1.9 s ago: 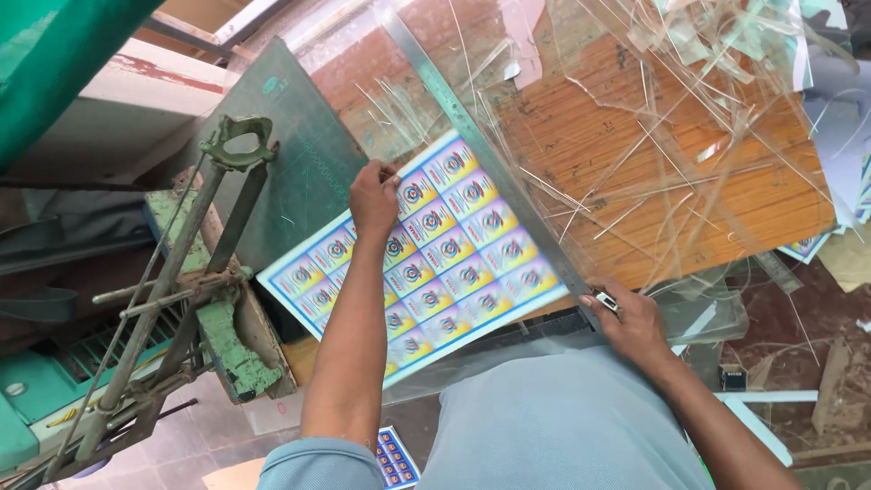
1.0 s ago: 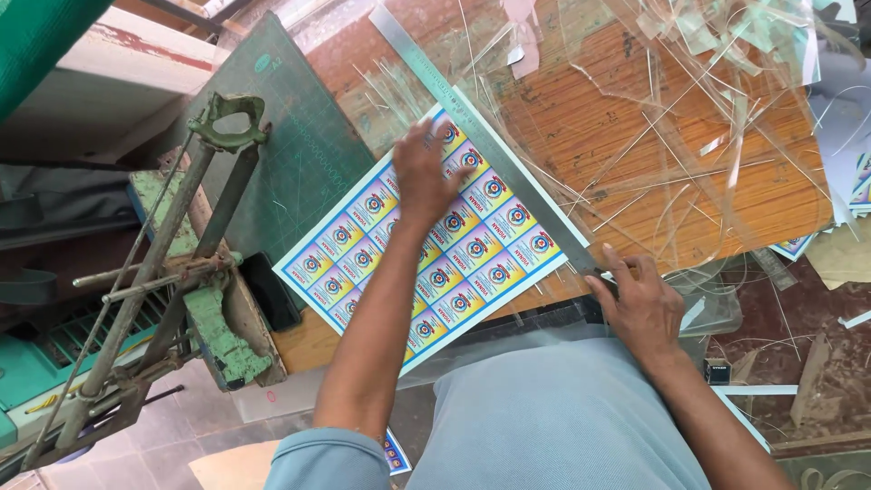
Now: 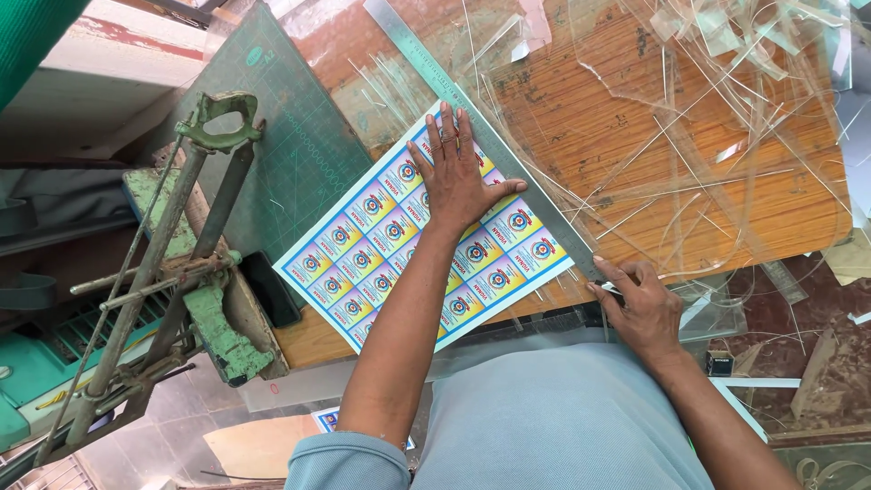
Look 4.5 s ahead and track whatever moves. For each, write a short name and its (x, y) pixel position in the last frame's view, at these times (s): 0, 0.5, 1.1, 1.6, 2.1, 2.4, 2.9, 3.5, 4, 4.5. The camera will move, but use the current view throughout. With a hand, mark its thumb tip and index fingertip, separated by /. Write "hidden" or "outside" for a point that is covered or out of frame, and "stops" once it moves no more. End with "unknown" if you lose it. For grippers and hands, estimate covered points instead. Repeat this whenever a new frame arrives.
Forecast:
white utility knife: (610, 287) (609, 288) (612, 287) (611, 288) (610, 275) (614, 233) hidden hidden hidden hidden
left hand: (528, 191)/(459, 113) (527, 195)/(458, 115) (526, 195)/(460, 115) (527, 197)/(460, 115) (528, 195)/(457, 115) (519, 197)/(453, 114) (506, 190)/(439, 116) (498, 191)/(434, 116) (494, 187)/(427, 114) (499, 195)/(429, 112)
right hand: (592, 291)/(598, 261) (587, 291)/(596, 260) (591, 289)/(597, 260) (588, 290)/(596, 259) (590, 283)/(599, 248) (604, 240)/(607, 215) (470, 132)/(460, 102) (446, 121)/(435, 94) (483, 173)/(468, 143) (555, 256)/(536, 226)

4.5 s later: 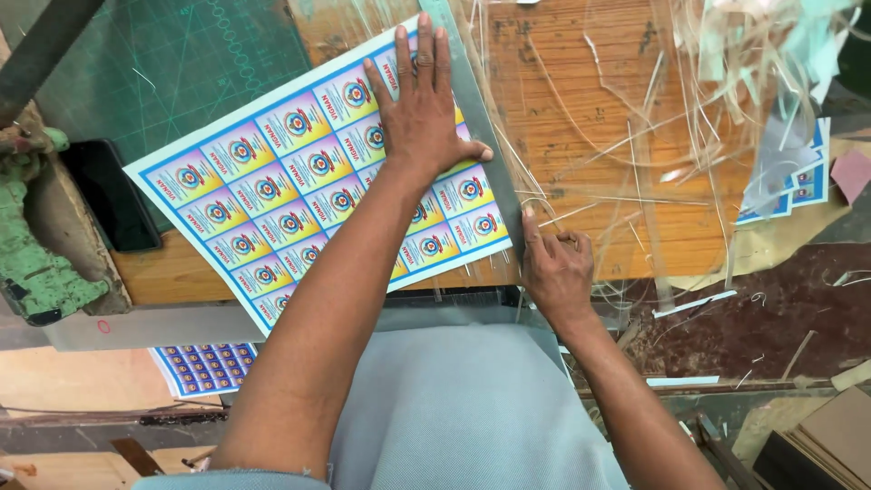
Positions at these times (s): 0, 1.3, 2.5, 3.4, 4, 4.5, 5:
pastel yellow-purple sticker sheet: (331, 184) (331, 184) (331, 184) (360, 177) (235, 210) (237, 158) (691, 222)
long steel ruler: (479, 116) (479, 116) (479, 116) (479, 76) (535, 63) (532, 147) (533, 31)
white utility knife: hidden hidden hidden (583, 252) (595, 258) (586, 313) hidden
left hand: (489, 164)/(435, 33) (490, 158)/(436, 32) (494, 156)/(439, 25) (389, 108)/(316, 30) (23, 217)/(24, 182) outside (505, 188)/(495, 133)
right hand: (532, 246)/(526, 211) (506, 165)/(506, 132) (540, 250)/(539, 217) (561, 259)/(585, 241) (582, 260)/(599, 251) (523, 310)/(507, 288) (720, 403)/(717, 388)

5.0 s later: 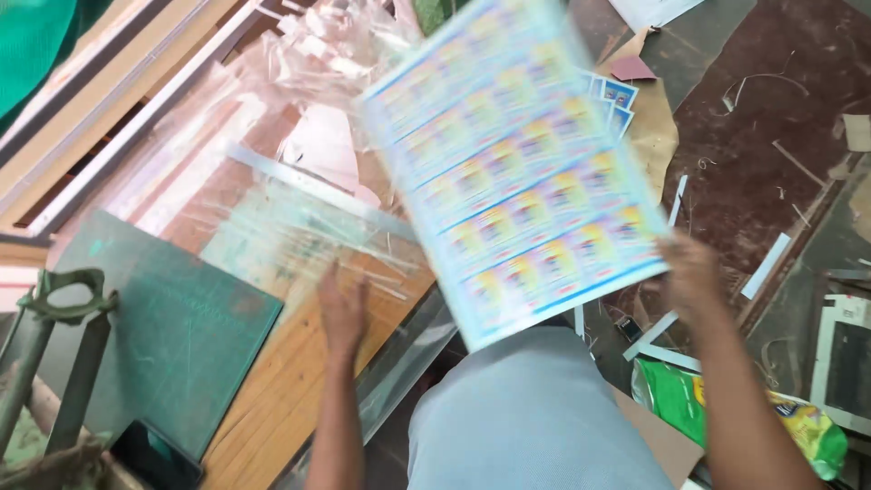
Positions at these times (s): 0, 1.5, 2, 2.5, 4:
left hand: (358, 278)/(332, 260) (455, 298)/(409, 286) (392, 423)/(371, 418) outside outside

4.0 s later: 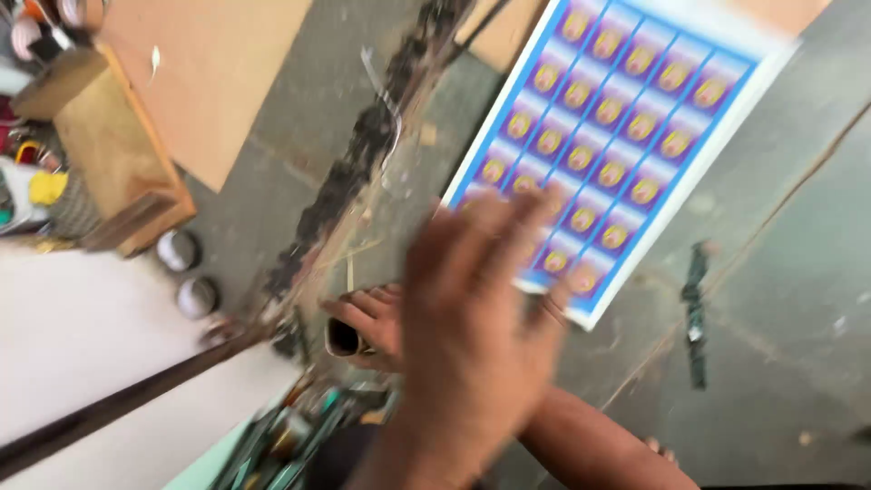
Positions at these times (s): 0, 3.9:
blue and purple sticker sheet: (599, 143) (596, 225)
short brown metal pipe: (347, 338) outside
left hand: (594, 282)/(567, 192) (608, 378)/(604, 370)
right hand: (378, 317)/(343, 291) outside

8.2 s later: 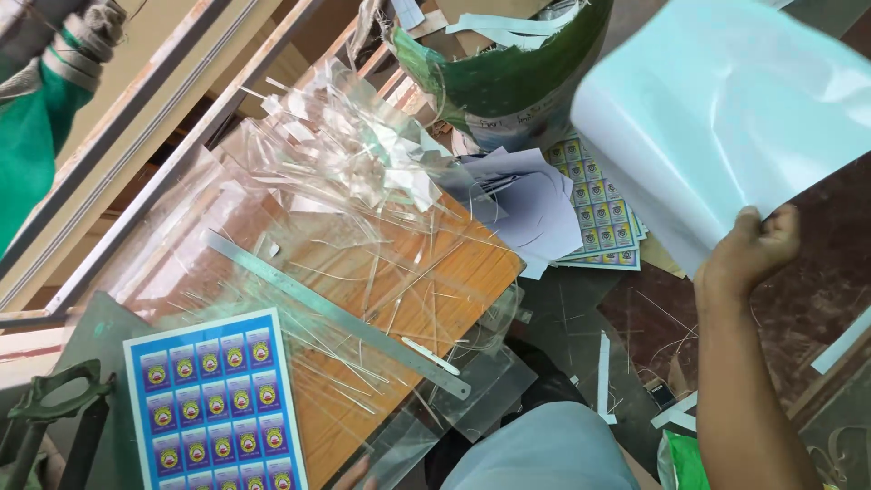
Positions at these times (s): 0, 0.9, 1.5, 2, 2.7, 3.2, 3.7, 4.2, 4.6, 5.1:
glossy white backing paper: (728, 122) (700, 177) (596, 182) (682, 183) (593, 217) (554, 209) (557, 194) (537, 237) (527, 217) (537, 194)
left hand: (391, 451)/(383, 436) (563, 210)/(592, 220) (578, 222)/(553, 236) (584, 231)/(604, 248) (565, 253)/(544, 221) (572, 257)/(540, 227) (571, 359)/(566, 338) (557, 366)/(550, 340) (550, 367)/(541, 340) (423, 396)/(428, 390)
right hand: (747, 216)/(752, 205) (738, 257)/(738, 253) (638, 236)/(638, 228) (733, 259)/(739, 243) (658, 253)/(647, 236) (596, 239)/(582, 225) (621, 204)/(609, 194) (591, 240)/(569, 237) (559, 298)/(533, 255) (609, 219)/(609, 208)

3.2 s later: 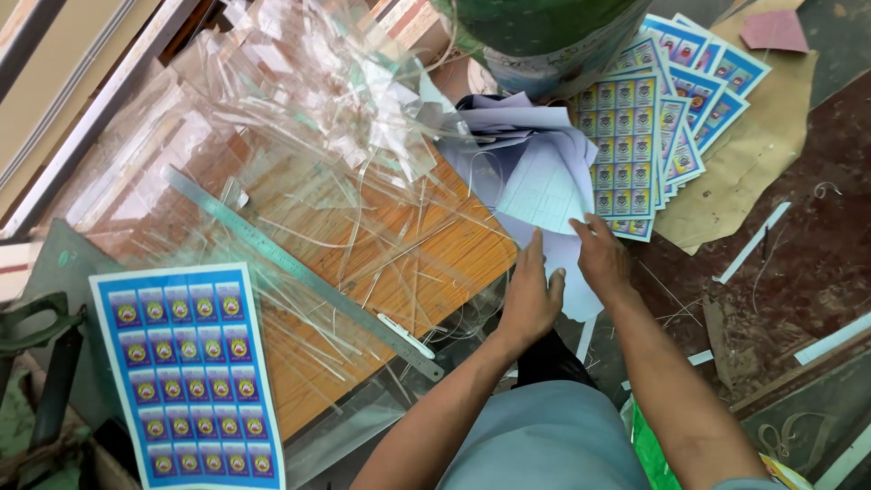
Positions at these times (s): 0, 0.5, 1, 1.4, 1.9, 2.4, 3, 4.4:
long steel ruler: (305, 275) (305, 275) (305, 275) (305, 275) (305, 275) (305, 275) (305, 275) (253, 318)
white utility knife: (406, 336) (406, 336) (406, 336) (406, 336) (406, 336) (406, 336) (401, 288) (362, 363)
blue and purple sticker sheet: (189, 381) (189, 381) (189, 381) (189, 381) (189, 381) (189, 381) (233, 423) (259, 455)
glossy white backing paper: (547, 211) (554, 182) (523, 235) (515, 207) (531, 181) hidden hidden hidden
left hand: (557, 274)/(527, 232) (535, 397)/(534, 365) (518, 412)/(516, 371) (510, 413)/(506, 370) (373, 407)/(379, 398) outside outside outside
right hand: (588, 240)/(576, 222) (625, 202)/(614, 188) (583, 243)/(559, 235) (535, 298)/(515, 246) (608, 226)/(610, 213) (384, 376)/(381, 350) (392, 299)/(403, 289) (339, 374)/(351, 365)

